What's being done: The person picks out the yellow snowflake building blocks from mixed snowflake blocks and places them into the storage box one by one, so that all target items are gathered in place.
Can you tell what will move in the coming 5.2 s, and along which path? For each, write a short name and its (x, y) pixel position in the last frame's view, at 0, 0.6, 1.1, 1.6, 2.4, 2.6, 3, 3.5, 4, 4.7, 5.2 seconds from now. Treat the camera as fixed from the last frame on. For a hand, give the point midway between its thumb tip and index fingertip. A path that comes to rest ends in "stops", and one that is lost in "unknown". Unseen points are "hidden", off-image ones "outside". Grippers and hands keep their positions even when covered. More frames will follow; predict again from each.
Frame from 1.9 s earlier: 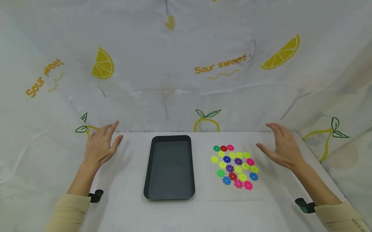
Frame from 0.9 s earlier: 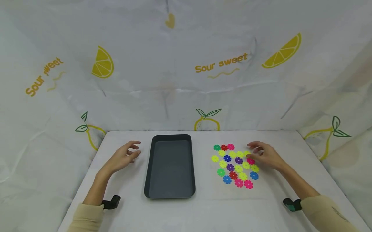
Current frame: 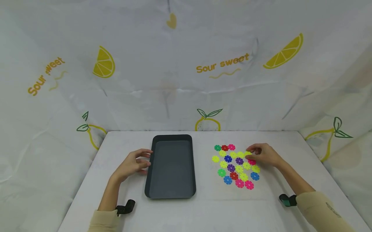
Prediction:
yellow snowflake block: (248, 154) (249, 153) (246, 148) (229, 143) (199, 143) (195, 143) (182, 142) (165, 140) (162, 142) (160, 145) (160, 146)
right hand: (251, 156) (252, 155) (250, 149) (233, 145) (203, 144) (197, 143) (185, 143) (169, 141) (165, 144) (163, 146) (163, 147)

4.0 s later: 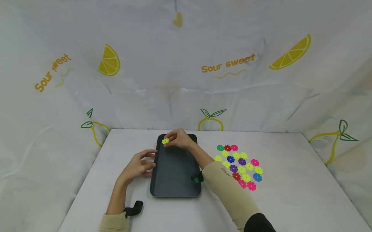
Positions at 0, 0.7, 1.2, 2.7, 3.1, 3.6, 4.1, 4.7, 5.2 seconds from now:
right hand: (168, 143) (166, 145) (166, 145) (174, 137) (187, 133) (213, 138) (226, 150) (230, 155) (229, 155)

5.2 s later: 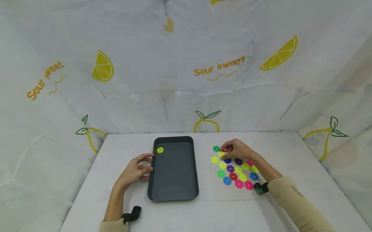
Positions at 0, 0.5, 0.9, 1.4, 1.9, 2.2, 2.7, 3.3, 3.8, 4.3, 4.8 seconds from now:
yellow snowflake block: (221, 154) (222, 154) (221, 154) (217, 150) (203, 146) (194, 145) (178, 143) (162, 148) (159, 154) (159, 157) (159, 158)
right hand: (225, 156) (225, 156) (225, 156) (221, 153) (207, 148) (199, 147) (182, 145) (166, 150) (163, 156) stops

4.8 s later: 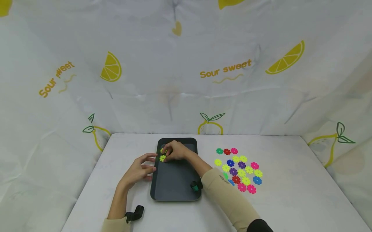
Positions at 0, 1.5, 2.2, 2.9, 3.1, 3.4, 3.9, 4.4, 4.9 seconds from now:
yellow snowflake block: (218, 162) (218, 162) (218, 162) (218, 162) (218, 162) (218, 162) (218, 163) (211, 157) (197, 153)
right hand: (167, 158) (191, 147) (216, 158) (223, 164) (222, 164) (223, 165) (222, 164) (215, 159) (200, 155)

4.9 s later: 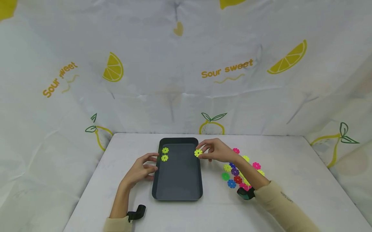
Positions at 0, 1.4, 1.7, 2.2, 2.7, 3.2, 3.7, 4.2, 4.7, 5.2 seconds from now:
yellow snowflake block: (198, 153) (165, 156) (164, 161) (163, 165) stops
right hand: (202, 155) (168, 158) (168, 163) (168, 165) (170, 163) (174, 158) (191, 150) (215, 154) (228, 166) (230, 169)

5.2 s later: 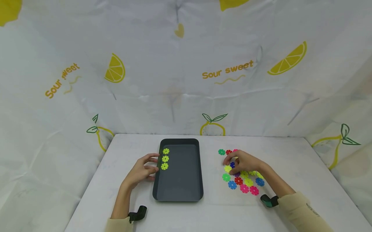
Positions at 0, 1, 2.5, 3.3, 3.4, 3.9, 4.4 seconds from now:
yellow snowflake block: (228, 168) (227, 165) (206, 155) (175, 155) (172, 156) (165, 164) (165, 171)
right hand: (231, 170) (231, 167) (210, 157) (179, 158) (176, 159) (169, 166) (169, 174)

